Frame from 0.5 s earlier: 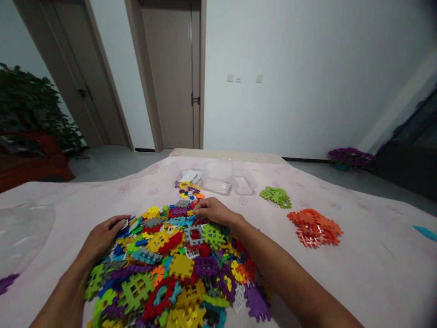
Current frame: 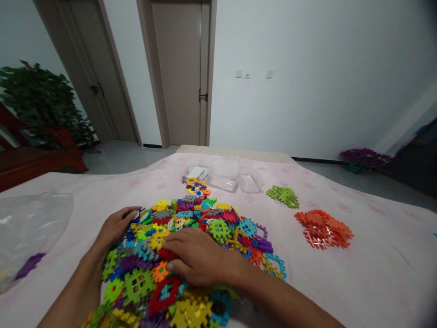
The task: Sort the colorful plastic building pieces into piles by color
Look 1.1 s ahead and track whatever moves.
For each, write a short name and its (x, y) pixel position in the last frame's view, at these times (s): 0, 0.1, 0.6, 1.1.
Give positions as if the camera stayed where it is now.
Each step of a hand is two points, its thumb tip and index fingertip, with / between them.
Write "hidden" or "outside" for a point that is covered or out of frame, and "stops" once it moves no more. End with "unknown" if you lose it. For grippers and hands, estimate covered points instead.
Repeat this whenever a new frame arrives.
heap of multicolored building pieces: (184, 260) (184, 261) (176, 267) (177, 275)
right hand: (165, 268)/(162, 261) (165, 265)/(161, 267) (183, 213)/(182, 213) (166, 290)/(161, 262)

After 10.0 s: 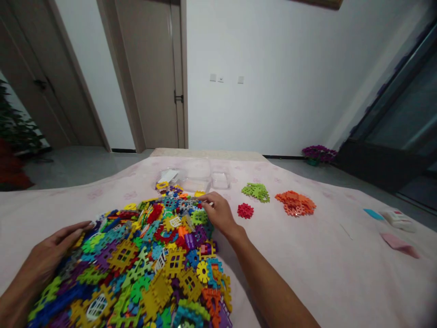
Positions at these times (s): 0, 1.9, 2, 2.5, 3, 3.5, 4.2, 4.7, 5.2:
red plastic building piece: hidden hidden hidden hidden (129, 209) (158, 202) (247, 206) (244, 210) (243, 209)
heap of multicolored building pieces: (140, 262) (140, 262) (140, 262) (140, 277) (151, 275) (148, 276) (149, 271) (147, 290) (147, 289)
left hand: (83, 227)/(88, 226) (84, 230)/(88, 226) (85, 229)/(88, 226) (103, 229)/(106, 222) (129, 209)/(136, 201) (159, 199)/(162, 198) (173, 218)/(175, 215) (102, 271)/(107, 258) (128, 249)/(130, 223)
right hand: (204, 201)/(199, 199) (257, 208)/(255, 205) (257, 208)/(256, 205) (208, 223)/(205, 215) (216, 217)/(211, 223) (214, 221)/(210, 222) (248, 206)/(247, 199) (251, 206)/(251, 201) (243, 210)/(240, 207)

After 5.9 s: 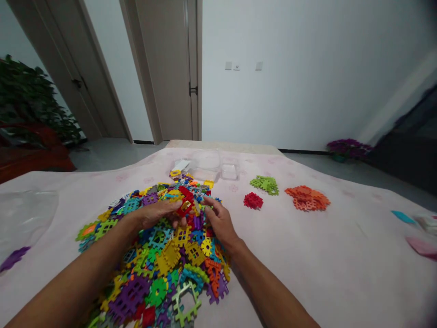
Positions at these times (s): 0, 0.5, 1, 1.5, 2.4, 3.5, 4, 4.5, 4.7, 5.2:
red plastic building piece: (185, 208) (223, 198) (248, 197) (254, 201) hidden hidden hidden hidden hidden hidden
heap of multicolored building pieces: (160, 251) (161, 249) (156, 249) (159, 254) (158, 253) (163, 245) (165, 239) (164, 241) (163, 241) (159, 248)
left hand: (183, 202)/(189, 217) (188, 204)/(187, 222) (187, 280)/(204, 244) (163, 205)/(167, 201) (159, 208)/(167, 195) (177, 195)/(180, 193) (187, 193)/(189, 191) unknown
right hand: (205, 208)/(203, 198) (227, 197)/(226, 195) (250, 196)/(249, 191) (219, 209)/(216, 207) (197, 229)/(192, 224) (219, 204)/(215, 197) (211, 214)/(204, 213) (218, 205)/(211, 207) (218, 205)/(211, 207) (219, 205)/(217, 210)

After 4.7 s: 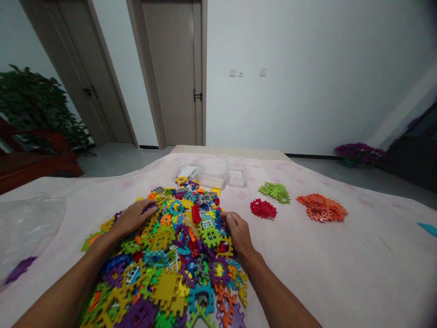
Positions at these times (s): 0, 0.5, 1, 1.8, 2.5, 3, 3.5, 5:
red plastic building piece: hidden hidden hidden (185, 190) (185, 209) (187, 214) (203, 198) hidden
heap of multicolored building pieces: (171, 255) (166, 263) (164, 253) (164, 253) (164, 253) (164, 253) (164, 253) (164, 273)
left hand: (157, 208)/(157, 204) (142, 206)/(151, 203) (123, 219)/(126, 215) stops
right hand: (228, 216)/(221, 217) (229, 216)/(228, 221) (188, 191)/(182, 188) (186, 185)/(184, 186) (184, 207)/(181, 199) (187, 222)/(183, 207) (206, 195)/(209, 193) outside/(168, 260)

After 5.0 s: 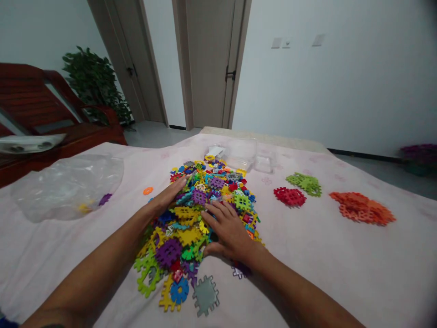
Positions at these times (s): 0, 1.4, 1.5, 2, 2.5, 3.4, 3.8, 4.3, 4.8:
heap of multicolored building pieces: (198, 223) (198, 206) (198, 207) (198, 204) (195, 210) (201, 207) (198, 212) (197, 216) (200, 218)
right hand: (202, 257)/(202, 215) (226, 224)/(228, 203) (221, 221)/(222, 201) (193, 241)/(193, 225) (226, 199)/(224, 198) (186, 231)/(184, 223) (168, 212)/(168, 198) (187, 222)/(189, 223) (218, 197)/(214, 198)

